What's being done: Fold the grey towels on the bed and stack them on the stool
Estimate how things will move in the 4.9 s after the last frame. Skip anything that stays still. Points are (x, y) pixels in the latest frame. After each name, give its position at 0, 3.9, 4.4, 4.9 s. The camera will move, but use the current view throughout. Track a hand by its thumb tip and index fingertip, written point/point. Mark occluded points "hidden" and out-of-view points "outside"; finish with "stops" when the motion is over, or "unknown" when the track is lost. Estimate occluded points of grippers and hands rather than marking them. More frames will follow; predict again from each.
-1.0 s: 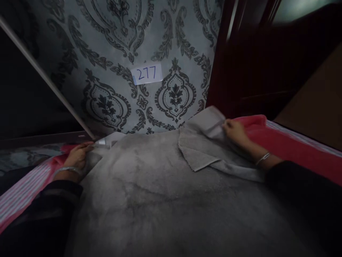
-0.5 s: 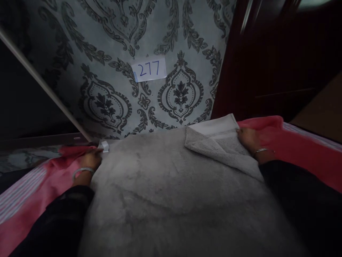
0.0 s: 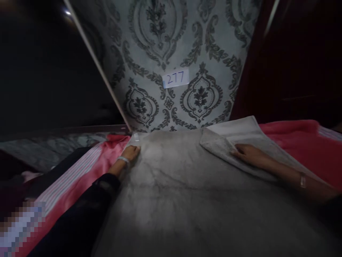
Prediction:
grey towel: hidden (211, 207) (194, 206) (187, 199)

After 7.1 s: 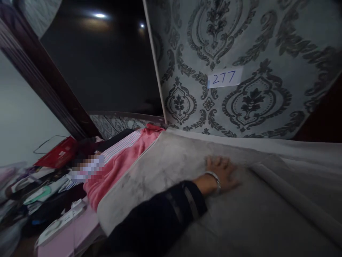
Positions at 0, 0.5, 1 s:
left hand: (242, 182)/(236, 165) (167, 137)/(167, 134) (178, 169)/(183, 160)

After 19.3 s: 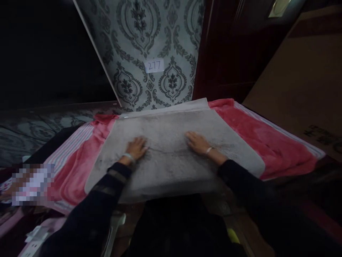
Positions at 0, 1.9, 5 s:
left hand: (155, 147)/(155, 139) (144, 121)/(142, 117) (148, 160)/(147, 149)
right hand: (191, 142)/(187, 135) (174, 116)/(173, 112) (173, 160)/(170, 152)

